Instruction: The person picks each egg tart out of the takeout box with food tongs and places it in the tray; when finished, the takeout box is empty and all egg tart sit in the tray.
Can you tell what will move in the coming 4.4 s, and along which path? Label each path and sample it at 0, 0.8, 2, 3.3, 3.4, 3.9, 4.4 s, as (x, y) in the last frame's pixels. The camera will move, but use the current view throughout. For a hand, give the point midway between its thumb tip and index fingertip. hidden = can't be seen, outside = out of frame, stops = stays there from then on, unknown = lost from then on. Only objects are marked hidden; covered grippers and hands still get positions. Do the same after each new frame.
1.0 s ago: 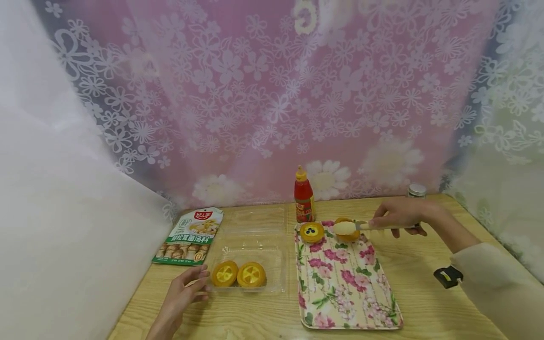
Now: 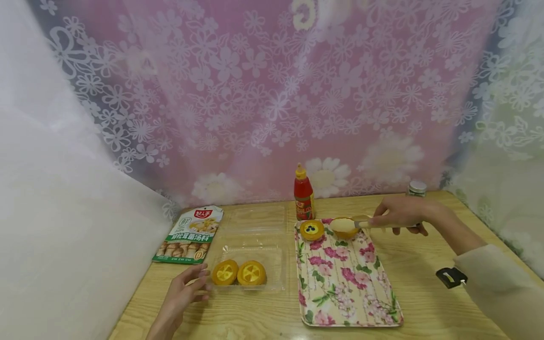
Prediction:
metal food tongs with cream tips: (376, 223) (347, 221) (298, 250) (289, 258) (290, 258) (294, 246) (319, 232)
egg tart with yellow fruit topping: (252, 274) (252, 274) (252, 274) (253, 269) (254, 269) (257, 254) (277, 232)
right hand: (375, 223) (351, 219) (296, 250) (287, 259) (287, 258) (294, 248) (318, 231)

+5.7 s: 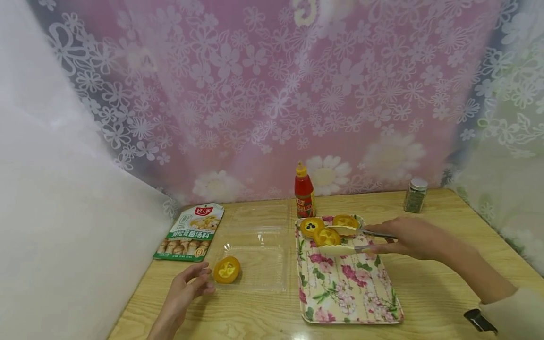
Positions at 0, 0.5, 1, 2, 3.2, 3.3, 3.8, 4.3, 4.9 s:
metal food tongs with cream tips: (371, 241) (364, 247) (362, 248) (365, 239) (288, 250) (283, 252) (268, 260) (258, 263) (261, 267)
egg tart with yellow fruit topping: (327, 239) (322, 247) stops
right hand: (372, 241) (361, 249) (357, 249) (364, 240) (289, 250) (285, 252) (269, 260) (261, 264) (264, 268)

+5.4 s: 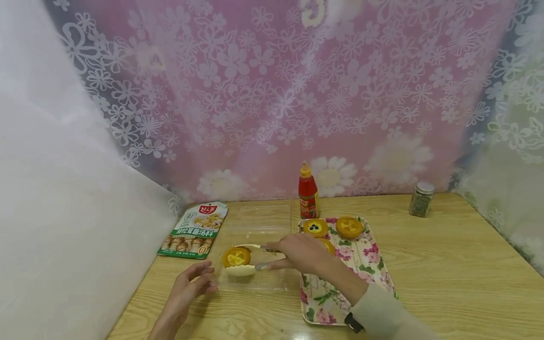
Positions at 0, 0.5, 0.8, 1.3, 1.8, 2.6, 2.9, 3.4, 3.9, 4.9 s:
metal food tongs with cream tips: (271, 257) (293, 246) (312, 242) (351, 238) (384, 244) (400, 260) (399, 259) (400, 261) (410, 258) (459, 270)
egg tart with yellow fruit topping: (236, 258) (255, 243) (273, 237) (312, 230) (341, 232) (357, 250) stops
right hand: (272, 258) (293, 246) (312, 242) (353, 239) (386, 245) (402, 262) (401, 262) (402, 261) (416, 258) (466, 270)

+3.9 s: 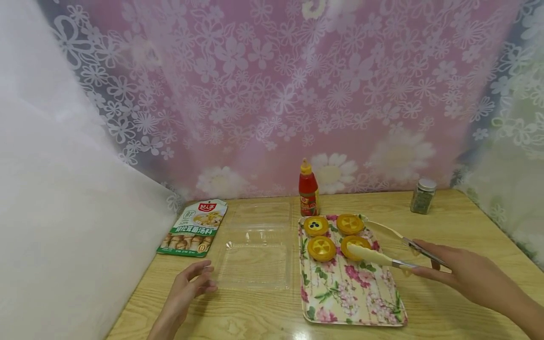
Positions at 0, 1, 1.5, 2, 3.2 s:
metal food tongs with cream tips: (411, 257) (461, 268) (464, 273) (467, 278) (466, 287)
left hand: (216, 266) (210, 265) (211, 265) (200, 255) (230, 249)
right hand: (418, 257) (468, 268) unknown

